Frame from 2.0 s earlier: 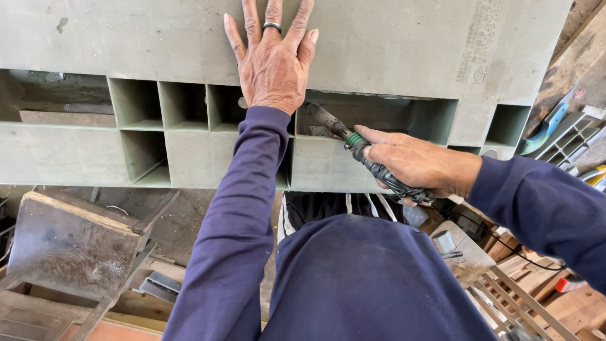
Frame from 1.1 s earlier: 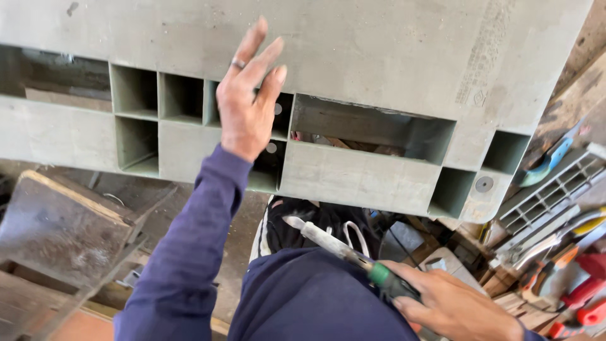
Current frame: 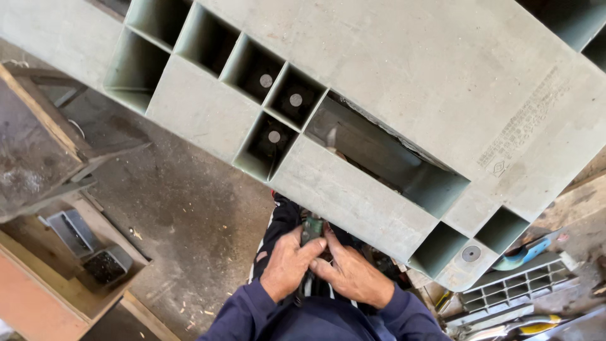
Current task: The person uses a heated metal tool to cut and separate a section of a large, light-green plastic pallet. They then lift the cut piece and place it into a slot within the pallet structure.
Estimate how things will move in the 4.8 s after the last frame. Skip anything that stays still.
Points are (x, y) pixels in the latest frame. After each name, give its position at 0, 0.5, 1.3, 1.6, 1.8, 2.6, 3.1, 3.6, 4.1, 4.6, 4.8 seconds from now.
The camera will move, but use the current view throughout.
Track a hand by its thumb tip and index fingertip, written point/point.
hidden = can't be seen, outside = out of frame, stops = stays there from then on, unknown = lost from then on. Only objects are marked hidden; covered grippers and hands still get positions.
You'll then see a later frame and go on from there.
soldering iron with green handle: (312, 229) (300, 211) (287, 211) (278, 204) (283, 205) (284, 198) (287, 198) (289, 204) (295, 206) (289, 209) (289, 210)
left hand: (319, 242)/(321, 234) (313, 211)/(316, 217) (288, 186)/(306, 191) (280, 179)/(295, 180) (281, 187)/(296, 191) (266, 208)/(282, 213) (288, 199)/(297, 199) (302, 206)/(296, 195) (306, 204)/(312, 201) (280, 195)/(297, 199) (280, 198)/(296, 198)
right hand: (315, 260)/(329, 219) (346, 224)/(330, 204) (338, 205)/(325, 192) (340, 203)/(327, 190) (340, 199)/(328, 186) (340, 190)/(333, 175) (341, 189)/(333, 176) (339, 192)/(331, 179) stops

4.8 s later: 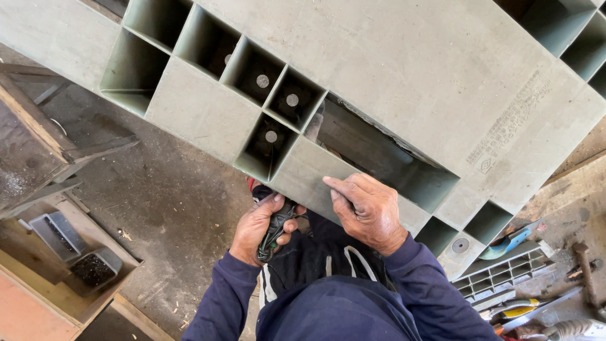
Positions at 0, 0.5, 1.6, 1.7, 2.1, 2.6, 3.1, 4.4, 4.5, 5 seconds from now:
soldering iron with green handle: (285, 207) (285, 206) (279, 207) (280, 208) (280, 197) (214, 235) (274, 238) (306, 261) (306, 258) (287, 260)
left hand: (276, 196)/(292, 196) (287, 217)/(290, 202) (269, 196)/(286, 200) (272, 199)/(288, 203) (271, 212)/(282, 207) (204, 258)/(213, 237) (253, 275)/(264, 239) (289, 156)/(278, 147) (285, 155)/(278, 146) (274, 149)/(269, 146)
right hand: (334, 192)/(326, 179) (334, 192)/(326, 179) (331, 194)/(324, 181) (332, 193)/(325, 180) (339, 177)/(334, 165) (332, 220)/(324, 208) (251, 273)/(260, 233) (284, 275)/(308, 261) (284, 278)/(307, 261) (268, 280)/(288, 265)

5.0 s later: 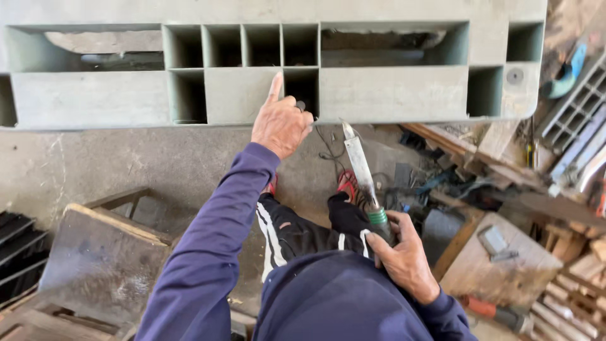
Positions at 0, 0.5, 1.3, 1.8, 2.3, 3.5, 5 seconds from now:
soldering iron with green handle: (375, 211) (357, 216) (354, 209) (352, 210) (356, 214) (328, 214) (309, 213)
left hand: (308, 128)/(303, 128) (316, 129)/(310, 127) (306, 125)/(312, 113) (336, 69)/(337, 54) (337, 69)/(333, 58) (335, 78)/(330, 65) (337, 82)/(323, 63)
right hand: (369, 235)/(379, 216) (358, 234)/(370, 219) (351, 226)/(364, 208) (351, 227)/(360, 211) (353, 234)/(363, 217) (321, 230)/(338, 217) (302, 227)/(311, 215)

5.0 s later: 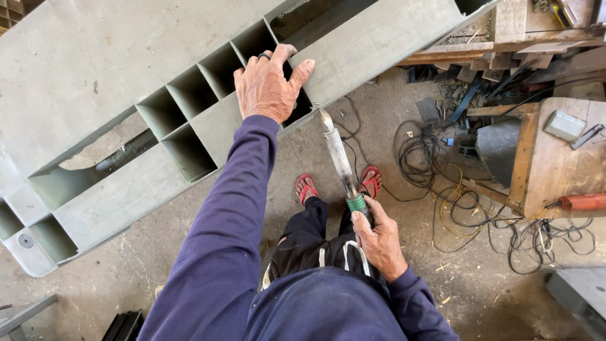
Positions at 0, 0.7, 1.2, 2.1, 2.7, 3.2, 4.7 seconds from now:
soldering iron with green handle: (354, 198) (353, 193) (357, 184) (335, 206) (309, 202) (310, 203) (299, 202)
left hand: (314, 62)/(292, 53) (313, 64)/(292, 54) (314, 62)/(292, 53) (302, 65)/(285, 54) (302, 63)/(286, 49) (304, 62)/(286, 50) (308, 65)/(291, 51)
right hand: (355, 215)/(357, 199) (353, 207)/(354, 193) (357, 196)/(357, 181) (334, 218)/(333, 206) (307, 211)/(305, 200) (309, 213)/(306, 201) (292, 213)/(290, 211)

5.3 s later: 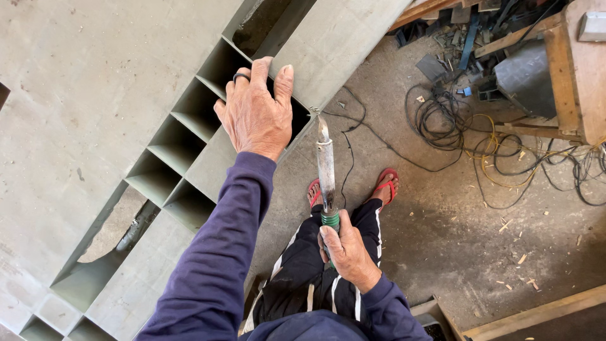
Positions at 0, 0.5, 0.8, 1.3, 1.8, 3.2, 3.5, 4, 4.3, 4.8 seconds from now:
soldering iron with green handle: (329, 213) (331, 220) (329, 216) (328, 215) (335, 211) (360, 199) (349, 204) stops
left hand: (290, 70)/(267, 62) (287, 67)/(263, 60) (286, 64)/(261, 57) (287, 67)/(263, 62) (293, 63)/(269, 57) (308, 43)/(288, 46) (300, 49)/(283, 56) (292, 53)/(275, 60) stops
right hand: (324, 227)/(326, 226) (333, 229)/(322, 228) (332, 223)/(320, 224) (329, 222)/(319, 222) (333, 220)/(322, 216) (354, 206)/(350, 208) (341, 206)/(339, 210) (351, 209)/(345, 214) stops

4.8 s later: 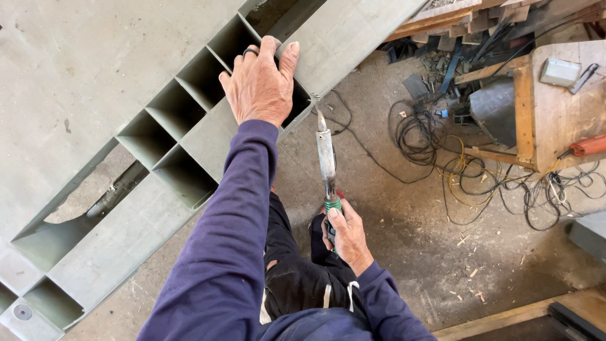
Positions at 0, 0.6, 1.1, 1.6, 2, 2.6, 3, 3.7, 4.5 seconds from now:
soldering iron with green handle: (331, 199) (317, 206) (292, 216) (285, 212) (282, 207) (291, 212) (289, 208) (287, 213) (310, 221)
left hand: (296, 45)/(274, 48) (288, 59)/(269, 49) (296, 68)/(279, 44) (317, 45)/(286, 51) (324, 33)/(287, 44) (321, 27)/(282, 35) (322, 26)/(282, 33) (323, 27)/(283, 37) (330, 34)/(292, 47)
right hand: (329, 201)/(322, 207) (309, 208)/(306, 210) (284, 222)/(285, 226) (275, 216)/(276, 223) (274, 211)/(273, 217) (285, 213)/(279, 216) (283, 209)/(279, 217) (292, 221)/(271, 231) (320, 230)/(294, 248)

